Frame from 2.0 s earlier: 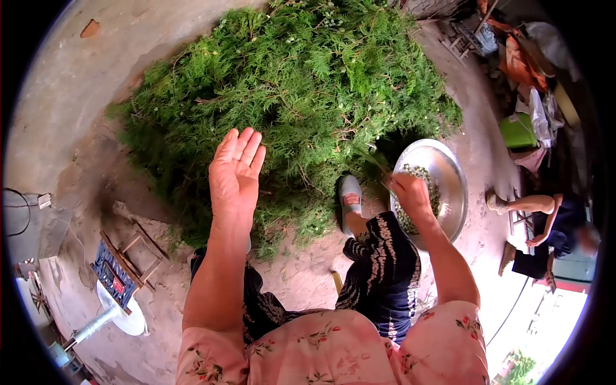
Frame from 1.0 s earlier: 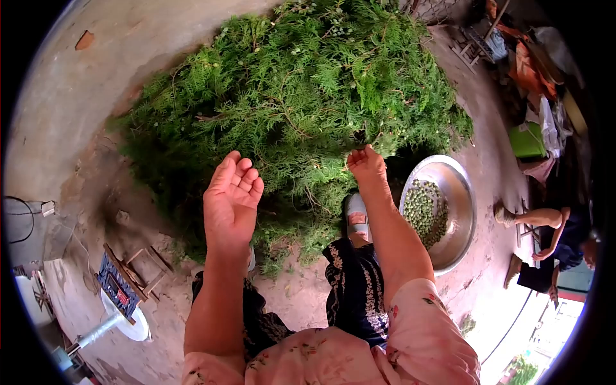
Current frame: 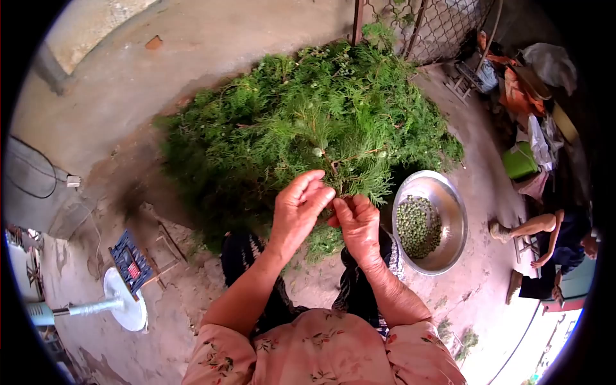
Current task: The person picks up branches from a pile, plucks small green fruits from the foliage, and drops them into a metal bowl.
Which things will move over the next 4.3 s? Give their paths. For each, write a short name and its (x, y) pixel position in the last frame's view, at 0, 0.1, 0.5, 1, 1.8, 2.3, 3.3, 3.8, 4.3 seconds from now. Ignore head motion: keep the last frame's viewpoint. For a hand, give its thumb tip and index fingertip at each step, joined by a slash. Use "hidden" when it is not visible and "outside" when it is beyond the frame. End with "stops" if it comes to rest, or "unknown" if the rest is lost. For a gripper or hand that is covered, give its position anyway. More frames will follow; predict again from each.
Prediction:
leafy cypress branch with a forked stem: (337, 162) (330, 176) (304, 241) (310, 307) (322, 286) (323, 280) (291, 274) (248, 245) (298, 276)
handful of small green fruits: hidden hidden hidden hidden hidden hidden (303, 276) (350, 252) hidden
left hand: (329, 192)/(322, 174) (331, 205)/(321, 183) (308, 258)/(287, 231) (306, 319)/(297, 292) (315, 296)/(311, 277) (321, 291)/(316, 275) (293, 283)/(286, 257) (252, 269)/(235, 245) (304, 285)/(300, 269)
right hand: (337, 202)/(337, 209) (325, 220)/(328, 228) (360, 274)/(365, 268) (346, 312)/(353, 301) (350, 292)/(349, 283) (337, 284)/(332, 280) (308, 268)/(304, 274) (358, 235)/(347, 230) (331, 260)/(327, 251)

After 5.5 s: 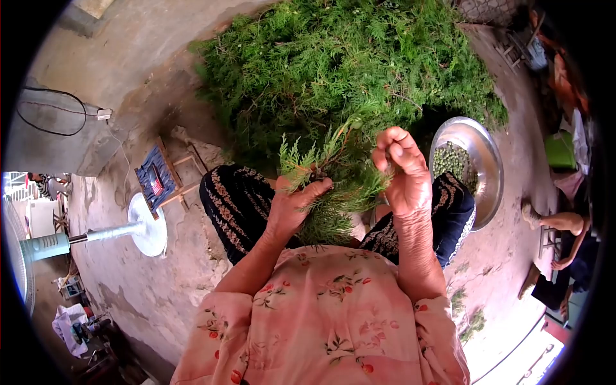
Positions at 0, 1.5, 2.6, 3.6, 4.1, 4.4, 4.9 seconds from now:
leafy cypress branch with a forked stem: (325, 181) (327, 179) (302, 159) (309, 164) (325, 183) stops
handful of small green fruits: (390, 162) (388, 165) (388, 168) hidden hidden hidden (376, 163)
left hand: (328, 183)/(322, 170) (324, 181)/(319, 171) (297, 161)/(299, 155) (307, 161)/(306, 153) (329, 174)/(329, 177) (332, 175)/(329, 184) (328, 176)/(331, 178)
right hand: (387, 148)/(385, 138) (401, 155)/(386, 147) (393, 147)/(387, 155) (334, 180)/(333, 168) (340, 168)/(341, 154) (342, 166)/(347, 158) (382, 143)/(369, 149)

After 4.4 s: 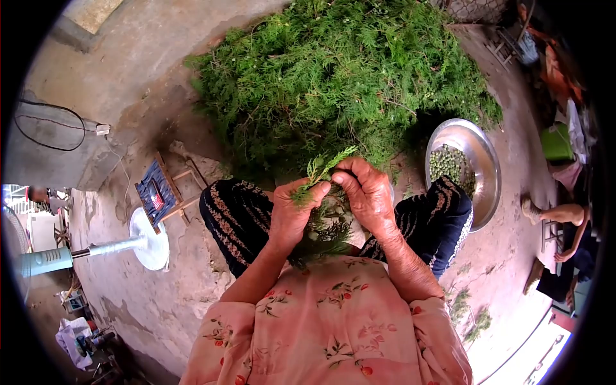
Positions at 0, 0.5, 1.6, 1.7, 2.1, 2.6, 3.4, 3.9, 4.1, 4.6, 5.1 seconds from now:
leafy cypress branch with a forked stem: (321, 195) (324, 197) (322, 211) (323, 208) (320, 216) (310, 215) (320, 224) (302, 191) (304, 190) (307, 205) (305, 199)
handful of small green fruits: hidden (370, 172) hidden hidden hidden hidden hidden (378, 171) (364, 189) hidden hidden
left hand: (327, 186)/(325, 195) (322, 188)/(326, 189) (323, 196)/(324, 202) (320, 195)/(321, 201) (327, 202)/(326, 201) (318, 198)/(317, 192) (331, 219)/(334, 213) (299, 177)/(308, 182) (310, 184)/(308, 181) (319, 197)/(320, 190) (318, 194)/(320, 192)
right hand: (336, 177)/(340, 170) (375, 152)/(363, 159) (350, 179)/(335, 179) (350, 183)/(335, 182) (348, 185)/(336, 183) (346, 173)/(338, 168) (332, 190)/(324, 184) (389, 155)/(378, 156) (363, 171)/(357, 169) (324, 191)/(325, 184) (350, 167)/(341, 175)

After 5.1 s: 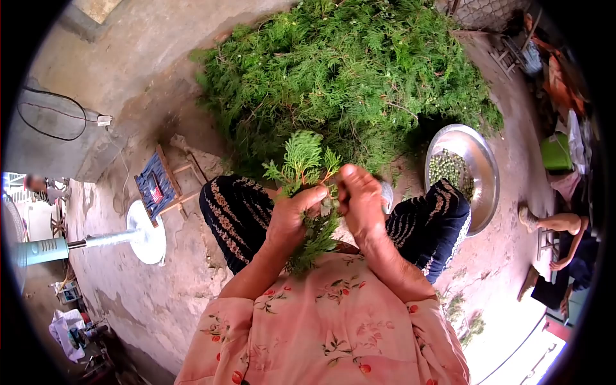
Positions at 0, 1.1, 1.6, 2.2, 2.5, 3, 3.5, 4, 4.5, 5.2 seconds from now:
leafy cypress branch with a forked stem: (308, 195) (311, 197) (297, 183) (312, 194) (302, 186) (303, 180) (303, 179) (300, 175) (309, 186) (295, 180)
handful of small green fruits: hidden (343, 190) (343, 200) (383, 185) (397, 179) (471, 183) hidden hidden hidden hidden
left hand: (321, 191)/(323, 190) (318, 183)/(318, 181) (301, 169)/(300, 169) (321, 180)/(318, 184) (313, 186)/(310, 184) (288, 161)/(299, 157) (297, 176)/(298, 156) (294, 194)/(308, 169) (319, 175)/(317, 173) (288, 167)/(294, 173)
right hand: (353, 166)/(345, 174) (326, 190)/(327, 175) (339, 188)/(334, 179) (336, 177)/(335, 174) (403, 163)/(401, 164) (467, 175)/(477, 178) (496, 163)/(494, 163) (491, 172)/(487, 168) (329, 166)/(328, 163) (365, 165)/(363, 159)

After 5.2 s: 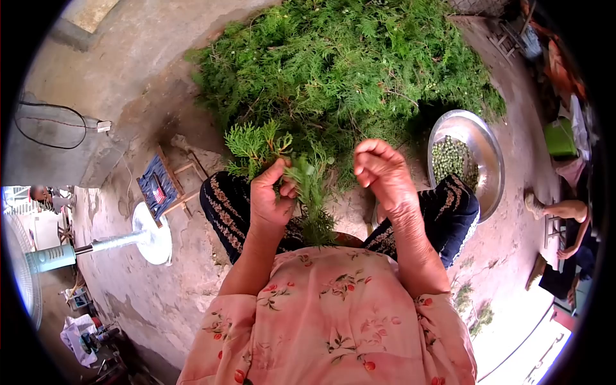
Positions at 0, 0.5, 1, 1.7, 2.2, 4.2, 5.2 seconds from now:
leafy cypress branch with a forked stem: (289, 173) (298, 181) (304, 179) (284, 179) (296, 182) (287, 183) (326, 156)
left hand: (281, 160)/(287, 166) (296, 164)/(304, 163) (319, 183)/(315, 169) (266, 163)/(280, 163) (309, 177)/(308, 173) (271, 152)/(280, 157) (242, 144)/(244, 141)
right hand: (361, 154)/(358, 148) (319, 169)/(316, 162) (309, 166)/(319, 164) (346, 158)/(340, 156) (313, 167)/(312, 163) (447, 158)/(453, 166) (360, 164)/(359, 171)

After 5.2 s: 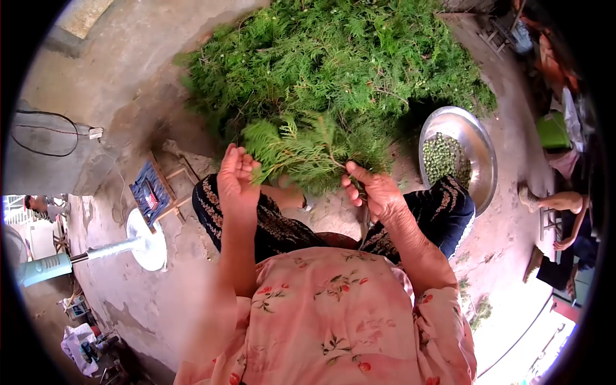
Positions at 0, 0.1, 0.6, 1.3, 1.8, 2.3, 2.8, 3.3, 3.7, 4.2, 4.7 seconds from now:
leafy cypress branch with a forked stem: (316, 156) (325, 149) (499, 225) hidden hidden hidden hidden hidden hidden hidden hidden
thin cypress twig with green fruits: hidden hidden hidden hidden hidden (292, 156) (267, 121) (270, 82) (273, 82) (291, 83) (293, 78)
left hand: (232, 147)/(233, 144) (234, 150)/(235, 147) (228, 159)/(229, 155) (210, 129)/(212, 125) (225, 91)/(228, 89) (193, 98)/(196, 96) (226, 93)/(230, 104) (250, 66)/(240, 70) (272, 77)/(273, 76) (281, 75)/(283, 76) (284, 68)/(287, 70)
right hand: (350, 163)/(349, 170) (364, 158)/(362, 166) (503, 248)/(501, 243) (473, 174)/(476, 165) (317, 176)/(314, 170) (291, 176)/(289, 165) (272, 142)/(271, 125) (288, 102)/(274, 85) (294, 105)/(282, 88) (298, 66)/(297, 61) (304, 58)/(299, 61)

